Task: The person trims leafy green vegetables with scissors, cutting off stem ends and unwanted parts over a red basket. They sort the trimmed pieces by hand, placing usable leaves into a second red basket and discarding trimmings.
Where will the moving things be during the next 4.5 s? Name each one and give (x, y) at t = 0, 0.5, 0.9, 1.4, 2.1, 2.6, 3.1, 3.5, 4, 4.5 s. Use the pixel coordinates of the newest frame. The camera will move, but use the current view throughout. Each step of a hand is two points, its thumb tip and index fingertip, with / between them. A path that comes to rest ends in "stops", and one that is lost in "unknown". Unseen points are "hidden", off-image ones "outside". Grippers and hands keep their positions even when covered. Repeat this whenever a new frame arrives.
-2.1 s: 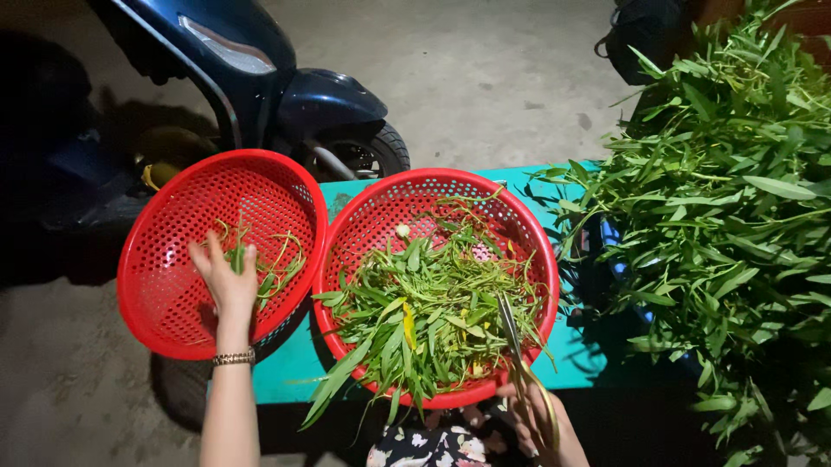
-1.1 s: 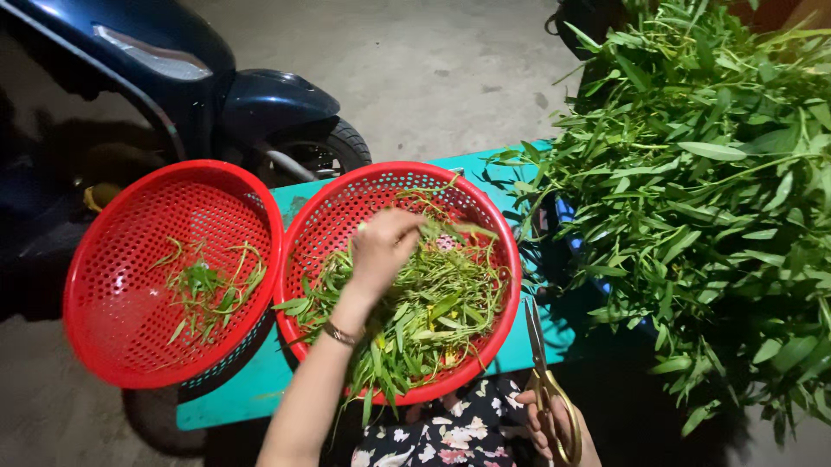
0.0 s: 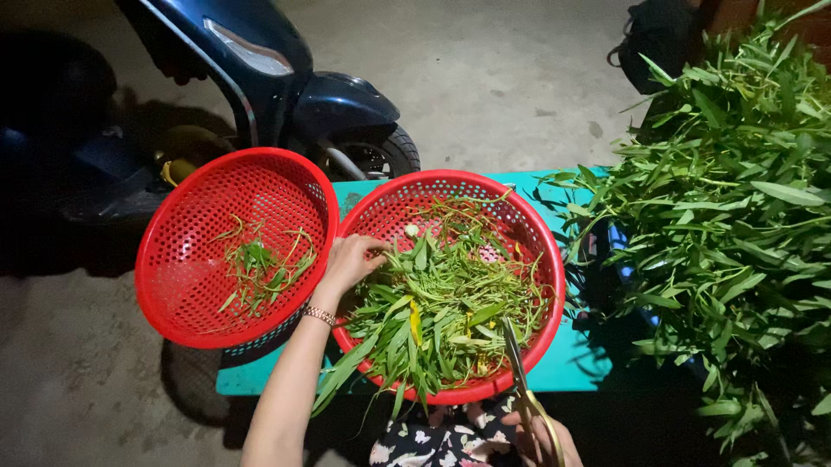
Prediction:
gold-handled scissors: (523, 389) (508, 381) (466, 371) (437, 359) (452, 304) (480, 312) (501, 306) (500, 292) (501, 302) (505, 306)
leafy water spinach sprig: (383, 292) (373, 293) (373, 326) (373, 341) (391, 322) (416, 300) (438, 302) (458, 309) (455, 288) (446, 281)
left hand: (388, 261)/(389, 247) (389, 262)/(385, 255) (382, 295)/(381, 287) (387, 307)/(387, 303) (383, 299)/(392, 297) (417, 280)/(418, 274) (428, 286)/(433, 284) (452, 292)/(455, 289) (451, 277)/(454, 272) (443, 272)/(445, 262)
right hand: (532, 406)/(504, 412) (516, 402)/(494, 410) (488, 390)/(457, 405) (450, 372)/(431, 391) (457, 319)/(449, 336) (507, 338)/(473, 345) (495, 340)/(520, 319) (501, 323)/(524, 306) (494, 324)/(499, 317) (499, 328)/(502, 332)

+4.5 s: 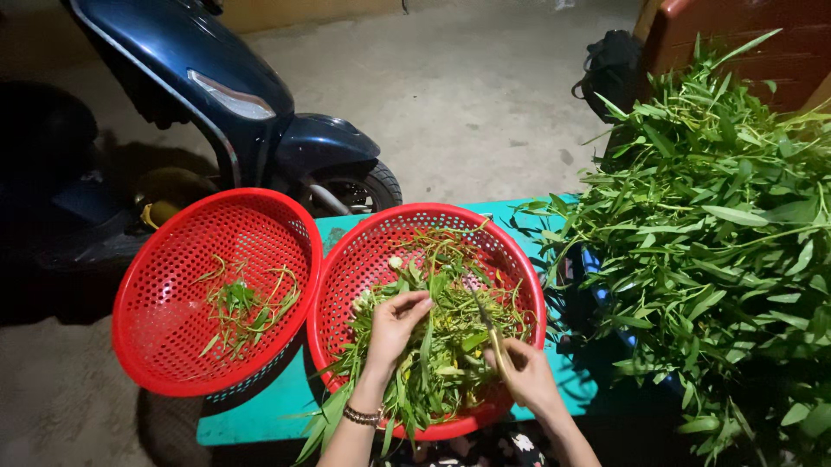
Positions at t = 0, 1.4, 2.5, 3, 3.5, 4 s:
gold-handled scissors: (492, 333) (480, 350) (468, 370) (475, 331) (501, 343) (472, 391)
leafy water spinach sprig: (432, 311) (352, 285) hidden hidden hidden hidden
left hand: (429, 303)/(430, 293) (352, 305)/(353, 296) (371, 328)/(372, 317) (419, 318)/(420, 307) (263, 280)/(247, 254) (368, 345)/(368, 338)
right hand: (487, 356)/(490, 360) (499, 364)/(469, 380) (473, 394)/(466, 385) (474, 350)/(469, 353) (511, 360)/(486, 367) (498, 404)/(479, 407)

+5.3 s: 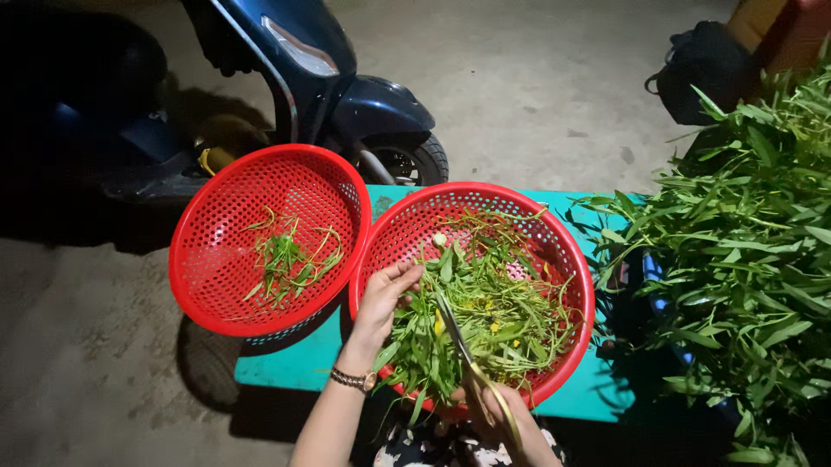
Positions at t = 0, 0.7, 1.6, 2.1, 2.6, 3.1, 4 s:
gold-handled scissors: (469, 363) (473, 359) (497, 353) (514, 374) (501, 390) (498, 368) (500, 363)
water spinach stem with narrow leaves: (423, 309) (437, 315) (448, 328) (438, 307) (436, 308) (439, 312) (444, 313)
left hand: (418, 271)/(417, 274) (430, 289)/(430, 289) (439, 295)/(439, 303) (425, 285)/(430, 285) (421, 285)/(423, 278) (425, 288)/(425, 281) (430, 291)/(432, 285)
right hand: (487, 387)/(459, 400) (468, 395)/(472, 383) (504, 388)/(518, 364) (511, 403)/(506, 392) (505, 419)/(497, 416) (500, 404)/(503, 387) (513, 395)/(511, 382)

